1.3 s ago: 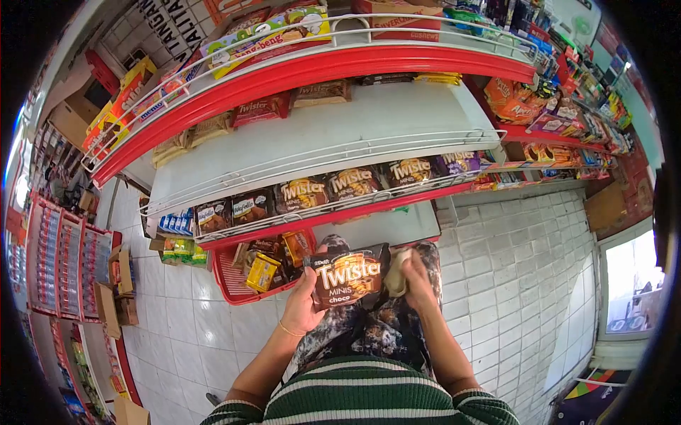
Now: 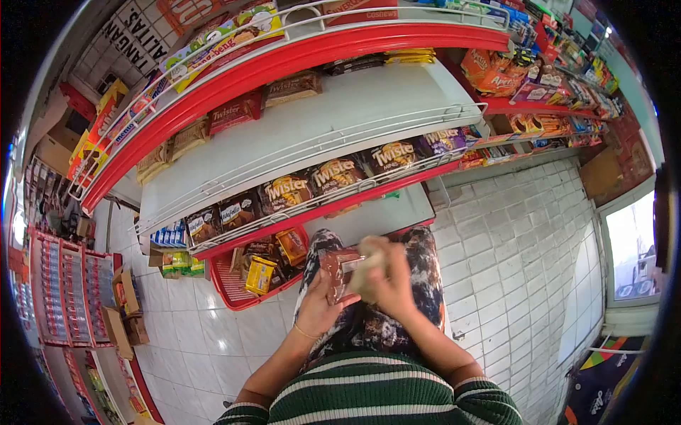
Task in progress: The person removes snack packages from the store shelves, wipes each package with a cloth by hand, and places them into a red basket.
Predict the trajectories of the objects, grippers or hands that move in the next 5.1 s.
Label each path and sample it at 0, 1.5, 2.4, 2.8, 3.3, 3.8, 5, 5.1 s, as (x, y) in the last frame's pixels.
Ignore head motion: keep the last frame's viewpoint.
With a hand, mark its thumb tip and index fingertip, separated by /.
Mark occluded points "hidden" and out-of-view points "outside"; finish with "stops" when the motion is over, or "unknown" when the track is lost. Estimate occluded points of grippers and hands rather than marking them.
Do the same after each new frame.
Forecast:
brown Twister Minis choco pack: (342, 275) (251, 273) (265, 248) stops
brown Twister Minis choco pack: (392, 157) (392, 157) (392, 157) (392, 157) (397, 154) (400, 163) (370, 262) (374, 259)
beige wiping cloth: (368, 266) (383, 271) (392, 265) (414, 262) (426, 259) (441, 250) (397, 239) (409, 242)
left hand: (323, 273)/(337, 262) (232, 273)/(242, 267) (323, 178)/(322, 177) (370, 167)/(366, 168) (375, 158)/(369, 158) (375, 167)/(377, 168) (339, 268)/(345, 251) (338, 262)/(344, 248)
right hand: (366, 271)/(375, 243) (378, 257)/(379, 252) (398, 244)/(390, 247) (426, 245)/(417, 246) (439, 243)/(430, 242) (452, 239)/(448, 232) (398, 238)/(404, 228) (411, 231)/(414, 227)

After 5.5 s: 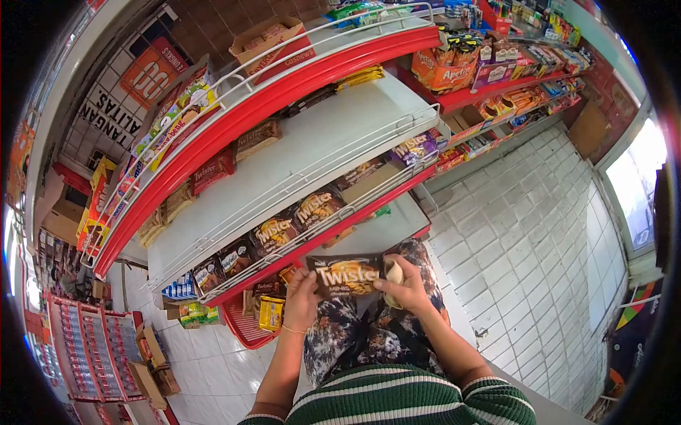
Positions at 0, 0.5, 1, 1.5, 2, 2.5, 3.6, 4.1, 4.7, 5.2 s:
brown Twister Minis choco pack: (346, 276) (339, 289) (331, 299) (318, 295) (278, 306) (302, 298) (287, 285) stops
purple Twister Minis pack: (415, 149) (415, 149) (415, 149) (415, 149) (415, 149) (415, 149) (422, 148) (429, 142) (329, 251) (323, 281)
beige wiping cloth: (394, 282) (375, 284) (337, 279) (351, 281) (356, 307) (306, 318) hidden hidden hidden (329, 284)
left hand: (307, 273)/(312, 271) (311, 278)/(326, 266) (316, 286)/(337, 274) (280, 296)/(303, 281) (245, 310)/(258, 296) (269, 309)/(281, 293) (271, 287)/(280, 286) (309, 280)/(314, 277) (323, 270)/(317, 255) (305, 288)/(327, 277)
right hand: (376, 285)/(377, 261) (392, 305)/(374, 293) (339, 294)/(337, 276) (352, 289)/(353, 275) (344, 303)/(348, 293) (306, 325)/(298, 315) (405, 162)/(411, 152) (409, 153)/(411, 147) (343, 283)/(345, 277) (327, 290)/(330, 269)

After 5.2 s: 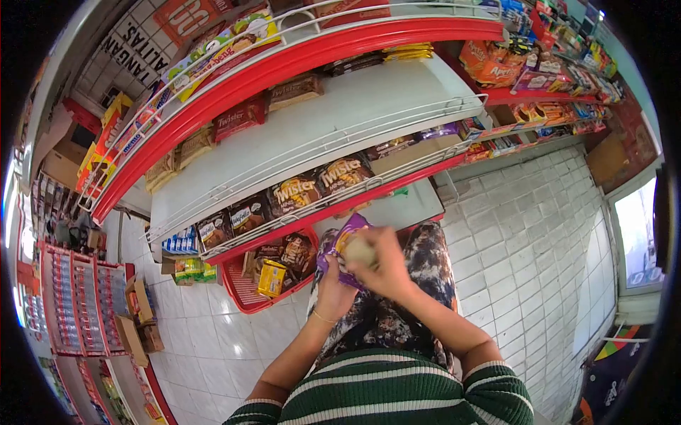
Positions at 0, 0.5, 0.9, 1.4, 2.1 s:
purple Twister Minis pack: (343, 250) (355, 275) (360, 286) (358, 269) (365, 272)
beige wiping cloth: (360, 252) (385, 254) (404, 258) (393, 259) (438, 254)
left hand: (327, 254)/(351, 246) (338, 270)/(353, 264) (329, 273)/(344, 270) (315, 255)/(332, 253) (325, 264)/(332, 260)
right hand: (356, 259)/(363, 236) (383, 254)/(384, 237) (393, 253)/(392, 242) (393, 286)/(391, 273) (422, 259)/(431, 246)

